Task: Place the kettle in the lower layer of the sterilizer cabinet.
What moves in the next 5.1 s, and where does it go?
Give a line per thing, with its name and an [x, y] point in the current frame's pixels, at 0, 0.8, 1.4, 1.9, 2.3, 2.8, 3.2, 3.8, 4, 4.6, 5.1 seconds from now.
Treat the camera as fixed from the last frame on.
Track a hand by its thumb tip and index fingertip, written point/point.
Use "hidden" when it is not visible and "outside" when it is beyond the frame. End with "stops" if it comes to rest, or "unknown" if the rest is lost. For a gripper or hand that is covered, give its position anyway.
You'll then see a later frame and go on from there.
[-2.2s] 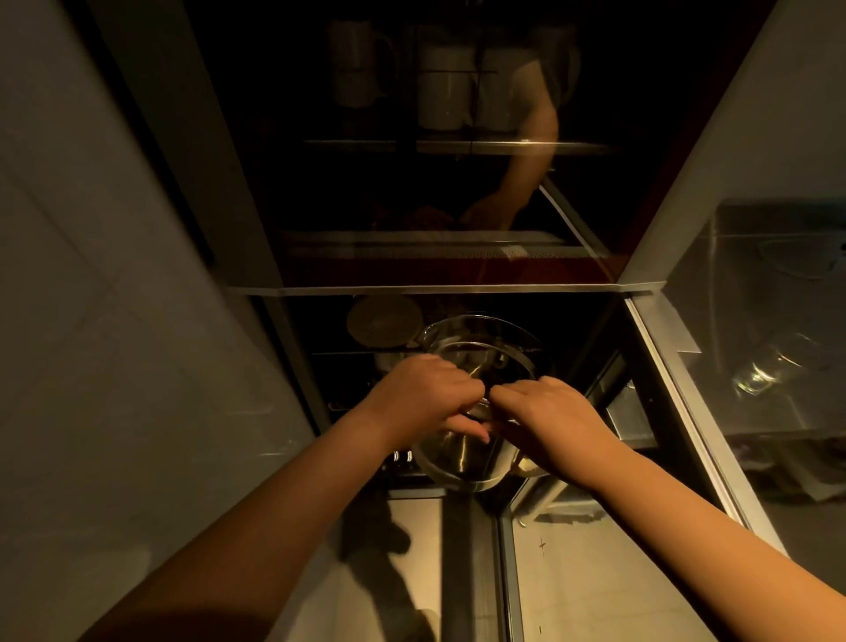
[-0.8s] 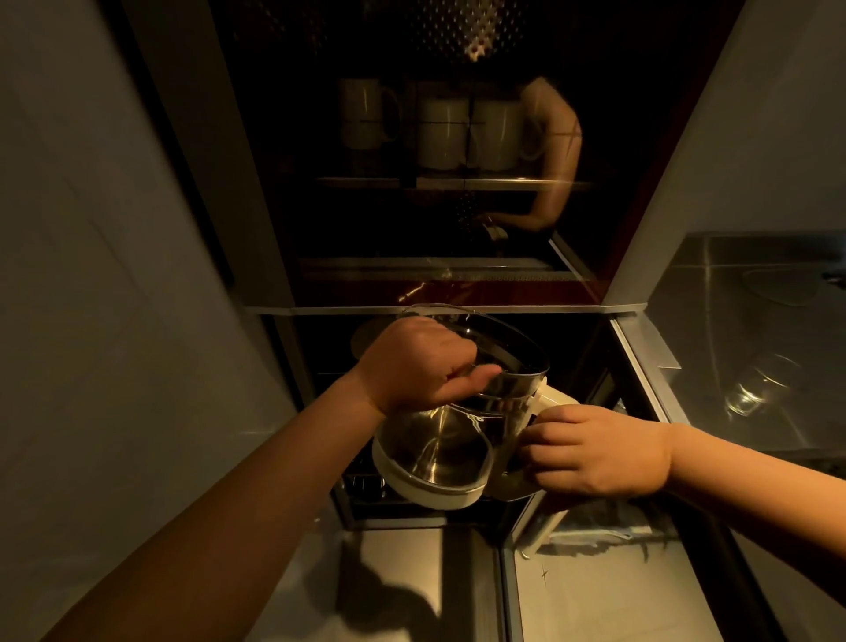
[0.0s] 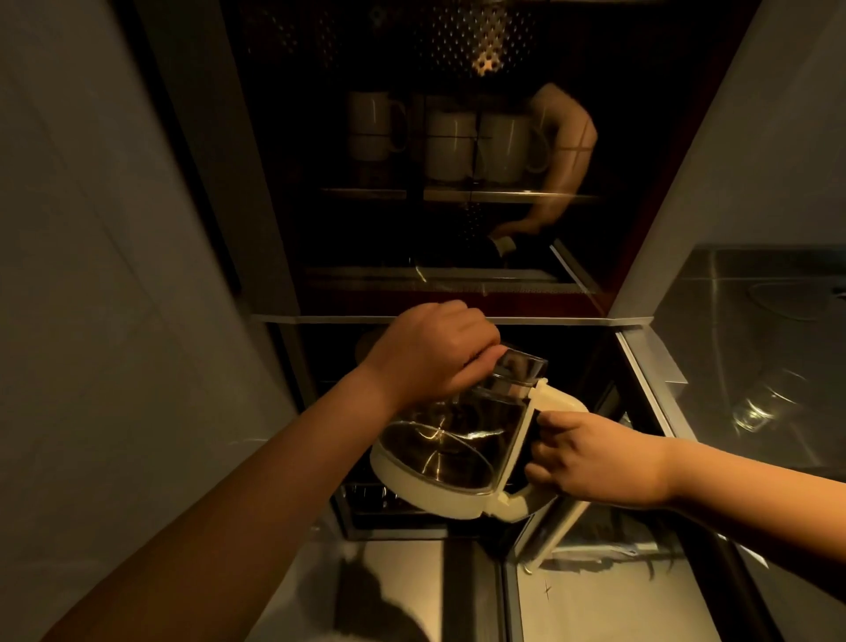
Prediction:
glass kettle with cream handle and base: [459, 421] [490, 410] [488, 395] [495, 435] [495, 441] [489, 440] [489, 426] [481, 403] [482, 389] [479, 383] [486, 374]
left hand: [501, 342]/[491, 342] [513, 418]/[507, 358] [489, 449]/[498, 402] [490, 439]/[500, 412] [490, 436]/[512, 408] [495, 417]/[527, 379] [490, 400]/[498, 350] [495, 410]/[515, 379] [495, 410]/[515, 376] [490, 401]/[510, 374] [495, 391]/[520, 365]
right hand: [563, 473]/[548, 471] [547, 495]/[519, 460] [529, 466]/[523, 427] [545, 462]/[508, 405] [541, 495]/[493, 412] [510, 451]/[513, 391] [507, 445]/[500, 382] [502, 442]/[506, 395] [502, 430]/[509, 391] [495, 432]/[503, 396] [504, 416]/[512, 384]

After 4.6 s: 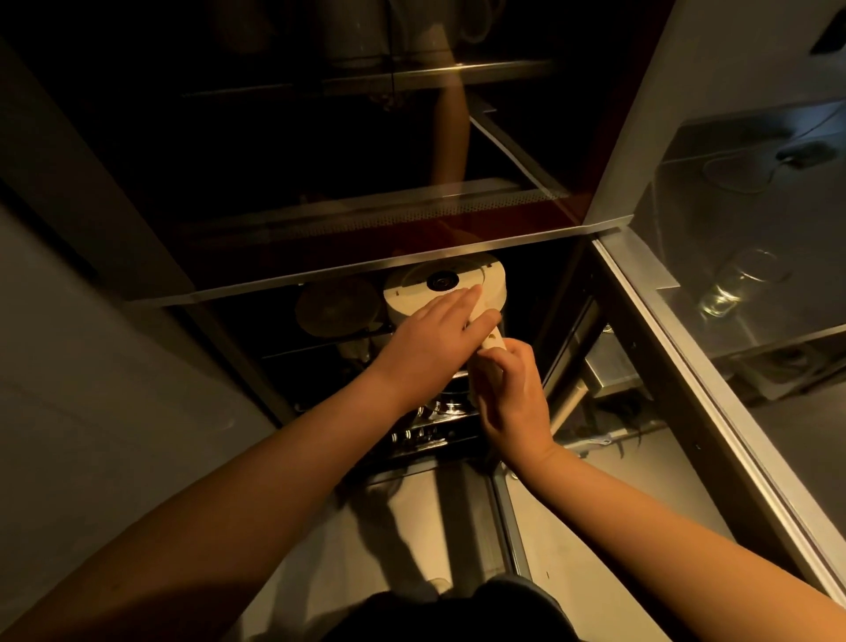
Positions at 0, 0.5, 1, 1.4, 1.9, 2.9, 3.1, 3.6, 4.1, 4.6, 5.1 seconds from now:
glass kettle with cream handle and base: [447, 331] [453, 319] [453, 305] [446, 301] [445, 293] [443, 291] [441, 290] [437, 292] stops
left hand: [462, 350]/[481, 314] [466, 336]/[491, 301] [459, 323]/[498, 276] [450, 371]/[448, 311] [461, 372]/[469, 307] [453, 340]/[471, 282] [449, 342]/[465, 280] [443, 377]/[458, 311] [435, 372]/[441, 312] [435, 365]/[439, 307] [434, 364]/[441, 309]
right hand: [473, 382]/[478, 343] [482, 363]/[486, 327] [471, 345]/[479, 310] [453, 330]/[457, 306] [455, 323]/[456, 291] [466, 382]/[454, 319] [476, 397]/[456, 324] [476, 380]/[458, 315] [474, 385]/[453, 319] [462, 369]/[446, 309] [466, 365]/[448, 312]

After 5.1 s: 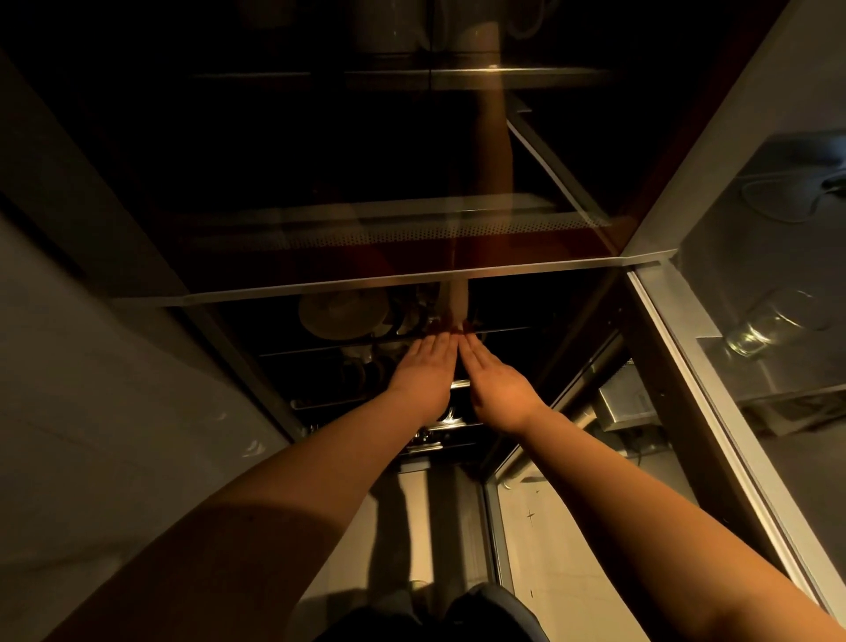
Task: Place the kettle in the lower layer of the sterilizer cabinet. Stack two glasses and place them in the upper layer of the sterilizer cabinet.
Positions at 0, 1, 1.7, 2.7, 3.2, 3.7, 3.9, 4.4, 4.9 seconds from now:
tall clear drinking glass: [771, 323] [771, 323] [771, 323] [771, 323] [773, 324] [779, 322] [804, 295] [764, 296] [746, 307]
short clear glass with blue sticker: hidden hidden hidden [652, 340] [701, 332] [704, 325] [717, 326] [717, 330] [710, 335]
left hand: [440, 382]/[454, 324] [486, 356]/[499, 304] [761, 313]/[753, 267] [656, 343]/[656, 315] [713, 345]/[723, 305] [694, 339]/[698, 301] [707, 337]/[706, 306] [710, 326]/[710, 318] [699, 334]/[693, 320]
right hand: [474, 386]/[460, 329] [513, 368]/[484, 316] [761, 354]/[773, 299] [781, 342]/[793, 310] [779, 340]/[775, 324] [800, 345]/[781, 320] [827, 336]/[811, 313] [781, 326]/[767, 302] [774, 330]/[752, 312]

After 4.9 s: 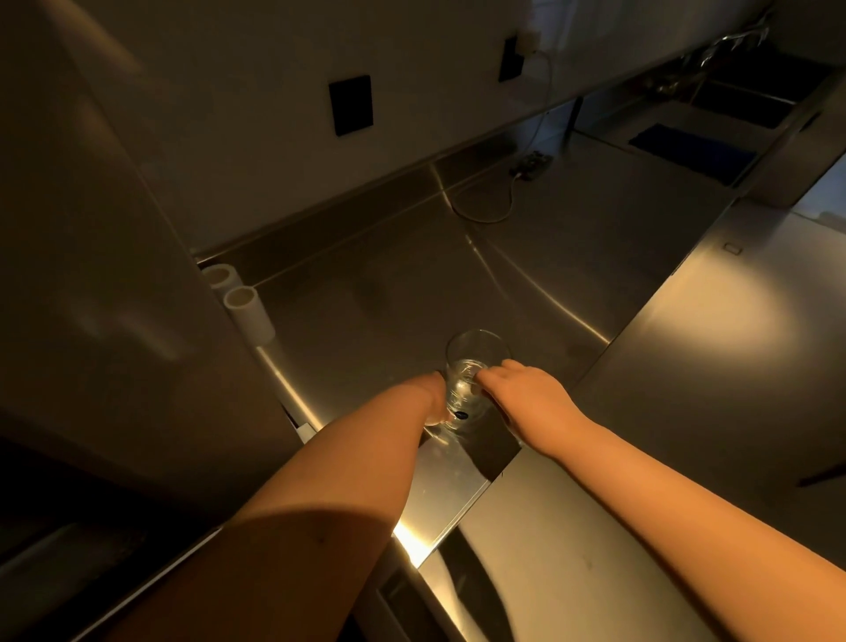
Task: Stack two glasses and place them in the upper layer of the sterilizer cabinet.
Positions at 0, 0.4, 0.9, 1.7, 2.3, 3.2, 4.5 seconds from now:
tall clear drinking glass: [475, 369] [472, 374] [475, 376] [478, 373] [524, 275] [479, 285] hidden
short clear glass with blue sticker: [461, 408] [462, 409] [465, 404] [468, 401] [503, 317] [465, 431] hidden
left hand: [450, 417]/[444, 392] [447, 411]/[437, 371] [430, 404]/[430, 335] [436, 401]/[429, 340] [442, 342]/[432, 340] [398, 330]/[494, 323] unknown
right hand: [500, 398]/[476, 385] [495, 405]/[469, 390] [436, 419]/[502, 353] [441, 397]/[500, 343] [475, 322]/[541, 233] [437, 470]/[488, 194] unknown

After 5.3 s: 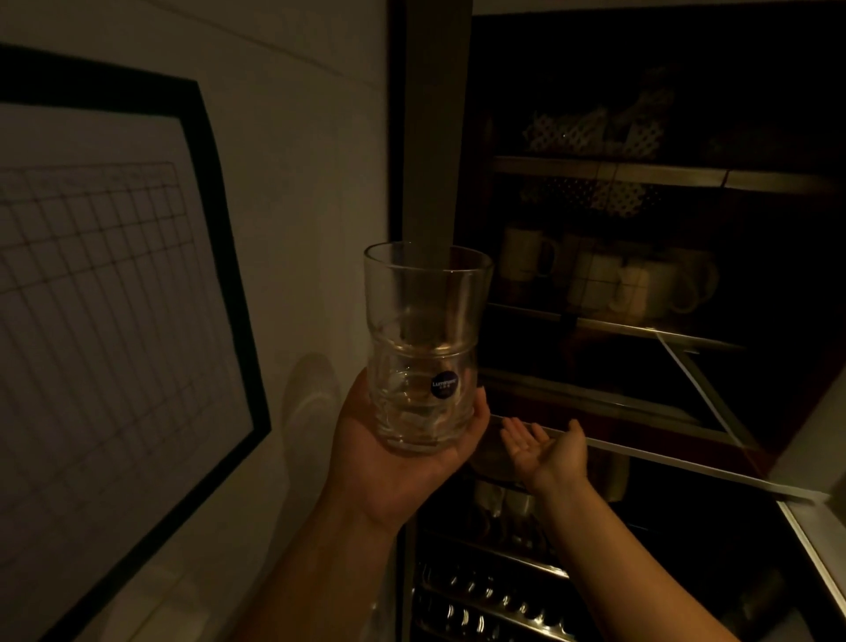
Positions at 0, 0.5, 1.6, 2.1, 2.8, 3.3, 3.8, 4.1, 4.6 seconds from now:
tall clear drinking glass: [426, 322] [402, 327] [337, 356] [303, 392] [291, 386] [287, 387] [283, 392] [285, 396] [283, 381]
short clear glass with blue sticker: [422, 398] [400, 402] [332, 445] [307, 486] [293, 484] [290, 488] [287, 496] [287, 496] [288, 486]
dark glass cabinet door with red trim: [628, 232] [628, 232] [628, 232] [628, 232] [617, 228] [630, 229] [639, 222] [669, 214] [732, 193]
left hand: [392, 354]/[445, 346] [372, 361]/[425, 358] [301, 399]/[355, 388] [264, 434]/[333, 410] [255, 430]/[319, 415] [248, 430]/[317, 410] [238, 442]/[313, 420] [231, 444]/[313, 423] [242, 438]/[312, 416]
right hand: [560, 415]/[524, 423] [549, 426]/[517, 434] [551, 417]/[526, 430] [562, 461]/[551, 471] [376, 303]/[345, 255] [400, 329]/[382, 291] [403, 364]/[367, 315] [408, 382]/[369, 328] [374, 388]/[351, 327]

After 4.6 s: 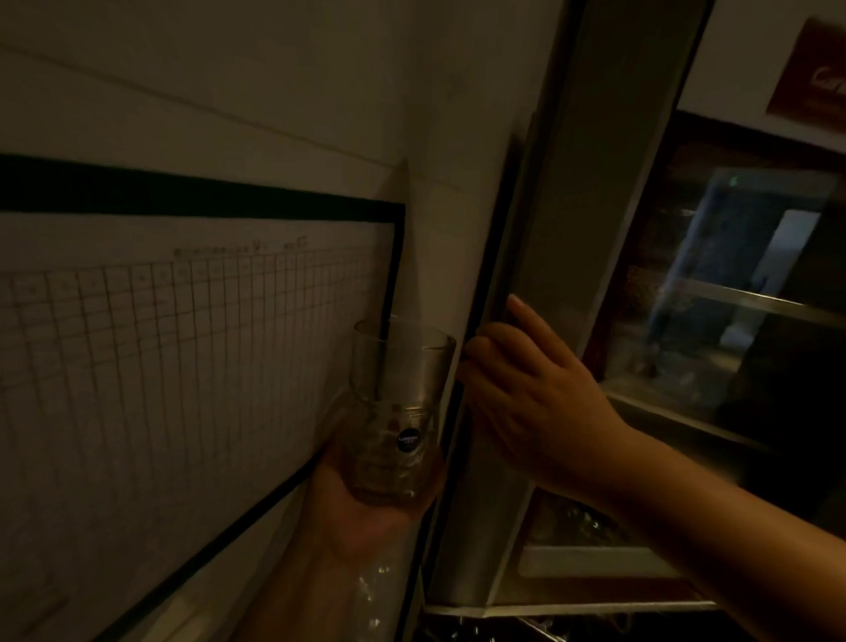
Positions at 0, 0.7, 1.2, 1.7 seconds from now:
short clear glass with blue sticker: [391, 454] [395, 437] stops
dark glass cabinet door with red trim: [701, 318] [735, 294] [749, 302] [707, 298]
left hand: [369, 415]/[412, 412] [395, 394]/[411, 381] unknown
right hand: [474, 392]/[462, 355] [423, 374]/[443, 358] [398, 370]/[432, 346] [398, 279]/[425, 300]

